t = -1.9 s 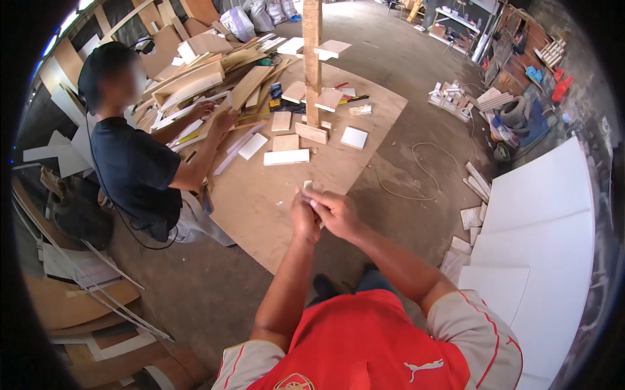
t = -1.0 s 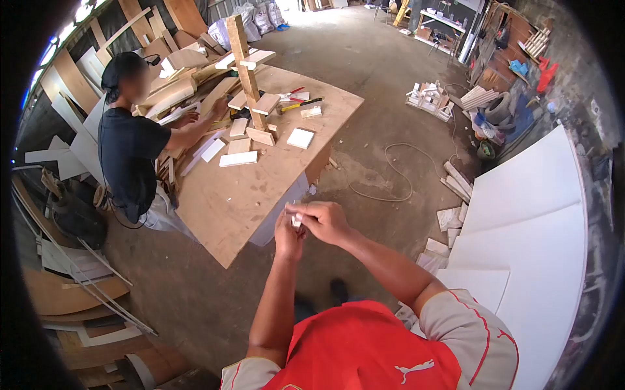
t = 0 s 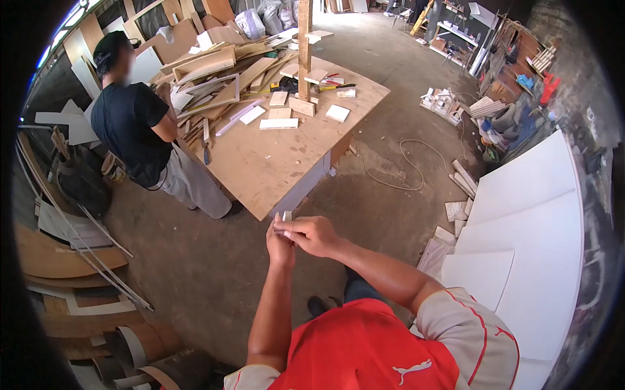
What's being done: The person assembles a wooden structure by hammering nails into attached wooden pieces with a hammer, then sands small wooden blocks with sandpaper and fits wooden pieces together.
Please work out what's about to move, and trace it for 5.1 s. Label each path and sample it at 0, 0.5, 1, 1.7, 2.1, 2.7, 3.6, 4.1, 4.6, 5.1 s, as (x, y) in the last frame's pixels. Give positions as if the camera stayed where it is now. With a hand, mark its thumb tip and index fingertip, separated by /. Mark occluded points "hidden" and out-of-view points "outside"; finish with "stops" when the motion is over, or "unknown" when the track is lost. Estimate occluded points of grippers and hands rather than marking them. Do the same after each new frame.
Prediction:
small triangular wooden block: (287, 217) (280, 224) (274, 238) (278, 237) (269, 240) (266, 241) (268, 244) (267, 253) stops
folded dark sandpaper: (281, 229) (272, 238) (280, 218) (283, 226) (271, 231) (266, 225) (261, 231) (268, 234) (273, 232) (268, 228)
left hand: (276, 215)/(288, 216) (272, 223)/(283, 225) (266, 229)/(279, 234) (271, 230)/(282, 236) (266, 232)/(272, 240) (259, 233)/(270, 239) (255, 237)/(272, 242) (257, 242)/(272, 247) (256, 240)/(270, 248) (261, 241)/(275, 249)
right hand: (289, 233)/(279, 225) (277, 239)/(269, 229) (284, 220)/(277, 210) (286, 231)/(281, 224) (277, 234)/(270, 229) (272, 227)/(268, 220) (270, 230)/(264, 226) (275, 235)/(266, 226) (279, 235)/(272, 224) (275, 228)/(266, 218)

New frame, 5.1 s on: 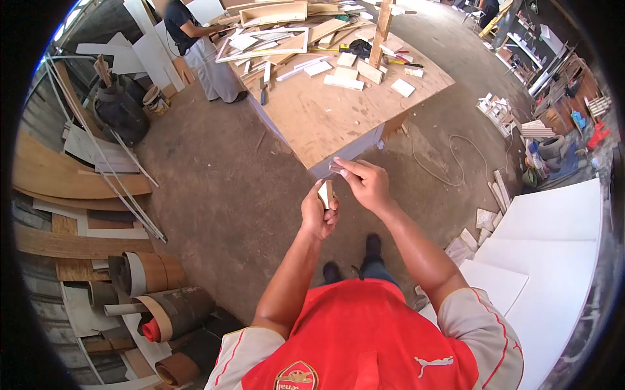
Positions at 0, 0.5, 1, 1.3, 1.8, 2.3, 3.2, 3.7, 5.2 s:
small triangular wooden block: (325, 194) (334, 194) (342, 191) (342, 193) (353, 184) (357, 182) (387, 171) (383, 162) (387, 151)
folded dark sandpaper: (336, 168) (342, 170) (341, 179) (340, 182) (354, 172) (360, 164) (383, 152) (395, 148) (402, 128)
left hand: (319, 183)/(332, 193) (322, 181)/(339, 191) (331, 174)/(346, 179) (332, 178)/(344, 178) (341, 168)/(354, 171) (340, 163)/(359, 167) (371, 152)/(389, 170) (358, 141)/(386, 161) (372, 133)/(391, 152)
right hand: (343, 170)/(337, 156) (349, 175)/(343, 162) (353, 180)/(346, 166) (351, 187)/(343, 176) (362, 173)/(355, 159) (369, 170)/(365, 157) (391, 154)/(387, 162) (403, 149)/(398, 137) (406, 133)/(403, 121)

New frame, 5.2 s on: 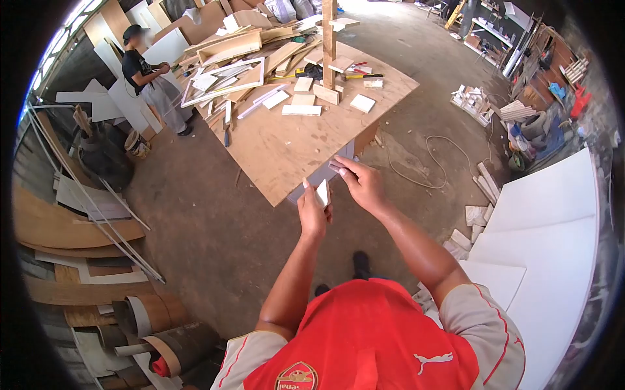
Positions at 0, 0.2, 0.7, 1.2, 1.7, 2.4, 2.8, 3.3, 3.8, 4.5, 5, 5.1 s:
small triangular wooden block: (323, 193) (326, 195) (316, 184) (320, 191) (332, 188) (327, 190) (325, 188) (323, 192) (331, 188) (367, 153) (355, 139) (353, 139)
folded dark sandpaper: (336, 166) (335, 178) (317, 188) (333, 163) (335, 167) (335, 171) (329, 171) (318, 179) (332, 171) (353, 153) (354, 145) (343, 152)
left hand: (304, 179)/(328, 192) (310, 181)/(332, 192) (297, 184)/(322, 192) (295, 183)/(328, 191) (317, 179)/(335, 193) (314, 181)/(331, 196) (311, 181)/(330, 187) (310, 185)/(325, 186) (321, 178)/(334, 187) (355, 145)/(364, 151) (349, 134)/(358, 136) (348, 131)/(357, 133)
right hand: (340, 171)/(336, 159) (330, 187)/(331, 184) (326, 189)/(319, 176) (338, 170)/(334, 155) (334, 172)/(332, 168) (335, 176)/(332, 169) (330, 175)/(330, 175) (328, 183)/(320, 171) (331, 175)/(336, 177) (377, 138)/(372, 128) (374, 123)/(369, 114) (365, 130)/(358, 121)

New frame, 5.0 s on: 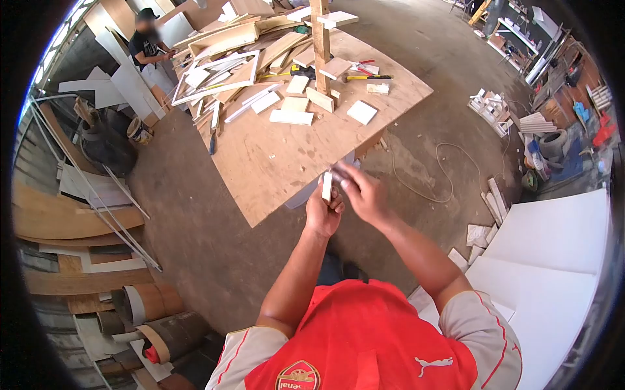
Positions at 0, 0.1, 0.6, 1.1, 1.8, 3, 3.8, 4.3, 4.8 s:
small triangular wooden block: (327, 186) (326, 183) (310, 135) (311, 132) (329, 115) (284, 146) (290, 148) (280, 127) (278, 101)
folded dark sandpaper: (339, 173) (327, 178) (333, 139) (334, 156) (346, 153) (346, 153) (346, 153) (346, 153) hidden
white square board: (361, 112) (361, 112) (361, 112) (361, 112) (361, 112) (302, 131) (312, 139) (287, 120) (286, 118)
left hand: (320, 179)/(331, 182) (322, 172)/(331, 176) (304, 131)/(312, 134) (310, 132)/(312, 133) (336, 113)/(345, 116) (276, 138)/(283, 142) (284, 141)/(289, 143) (272, 122)/(277, 123) (272, 95)/(275, 100)
right hand: (345, 179)/(340, 165) (336, 181)/(329, 167) (323, 116)/(321, 107) (333, 133)/(332, 130) (347, 107)/(347, 107) (303, 140)/(303, 120) (316, 136)/(318, 138) (290, 113)/(295, 108) (283, 92)/(290, 82)

